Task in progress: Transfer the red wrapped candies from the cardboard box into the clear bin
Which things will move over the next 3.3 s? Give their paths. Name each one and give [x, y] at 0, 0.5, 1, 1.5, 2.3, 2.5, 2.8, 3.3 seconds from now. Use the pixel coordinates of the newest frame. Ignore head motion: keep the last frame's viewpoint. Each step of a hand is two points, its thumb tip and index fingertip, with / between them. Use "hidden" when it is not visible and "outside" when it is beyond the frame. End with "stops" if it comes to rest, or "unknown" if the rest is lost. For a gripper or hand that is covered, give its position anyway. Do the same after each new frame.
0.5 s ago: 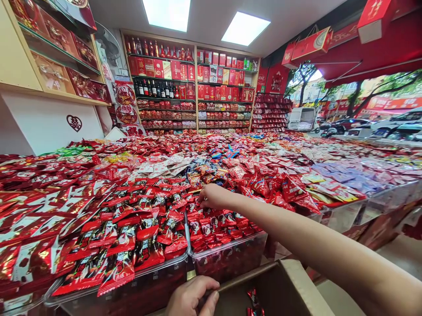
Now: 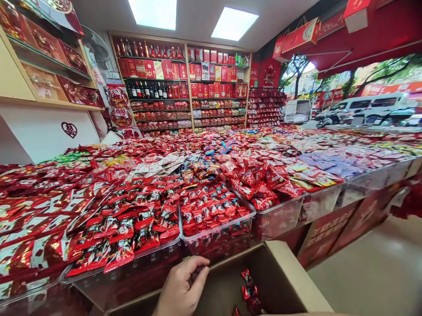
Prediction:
red wrapped candy with teal patch: hidden hidden [228, 295] [228, 288] [231, 289] [235, 283] hidden hidden
left hand: [209, 269]/[211, 267] [211, 270]/[213, 264] [226, 282]/[231, 281] [222, 281]/[222, 282] [234, 296]/[232, 310] [222, 290]/[227, 299] [202, 269]/[203, 279] [201, 273]/[203, 283]

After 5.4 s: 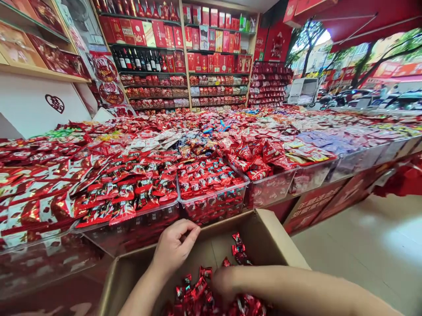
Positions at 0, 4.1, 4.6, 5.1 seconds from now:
right hand: [199, 287]/[212, 291] [189, 177]/[184, 177] [195, 219]/[190, 211] [209, 241]/[204, 231]

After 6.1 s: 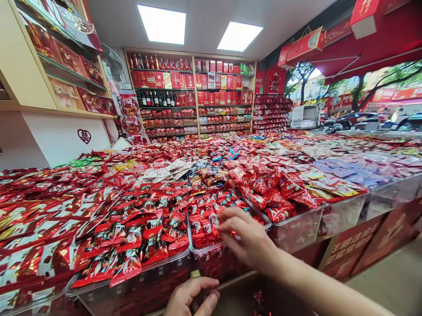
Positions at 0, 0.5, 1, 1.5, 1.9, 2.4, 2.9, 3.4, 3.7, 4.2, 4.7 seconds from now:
red and white wrapped candy: [215, 222] hidden hidden hidden hidden [220, 224] [253, 315] outside outside outside outside
right hand: [225, 233]/[219, 235] [201, 201]/[200, 202] [205, 191]/[199, 191] [212, 218]/[205, 222] [198, 206]/[204, 200] [226, 225]/[234, 231] outside outside outside outside outside

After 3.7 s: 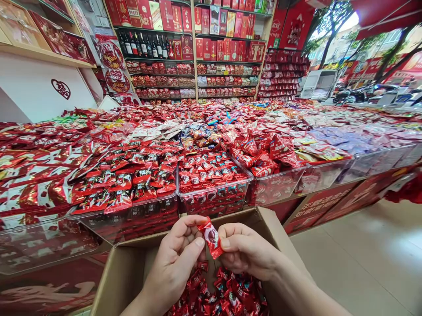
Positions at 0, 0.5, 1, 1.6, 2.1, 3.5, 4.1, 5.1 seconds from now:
red and white wrapped candy: [212, 239] [215, 248] [215, 246] [196, 166] [181, 147] hidden hidden hidden
red wrapped candy with teal patch: hidden hidden hidden hidden hidden hidden [197, 224] [217, 170]
left hand: [205, 235]/[208, 222] [211, 239]/[213, 231] [204, 234]/[210, 236] [181, 215]/[186, 213] [180, 216]/[187, 216] [184, 219]/[190, 216] [192, 227]/[200, 219] [188, 225]/[195, 219]
right hand: [220, 245]/[225, 250] [225, 252]/[229, 255] [225, 248]/[227, 245] [198, 168]/[198, 168] [190, 159]/[186, 161] [204, 263]/[206, 262] [203, 229]/[203, 228] [224, 178]/[220, 179]

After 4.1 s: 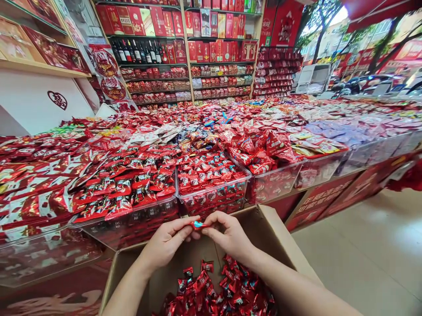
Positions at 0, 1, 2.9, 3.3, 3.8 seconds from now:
red wrapped candy with teal patch: [198, 226] [214, 171] hidden hidden hidden
red wrapped candy: hidden hidden hidden [193, 226] [193, 216]
left hand: [193, 229]/[201, 220] [189, 227]/[196, 221] [191, 230]/[195, 221] [198, 236]/[201, 236] [184, 217]/[194, 211]
right hand: [204, 230]/[205, 229] [222, 178]/[218, 179] [219, 288]/[218, 290] [195, 216]/[197, 212] [208, 218]/[202, 220]

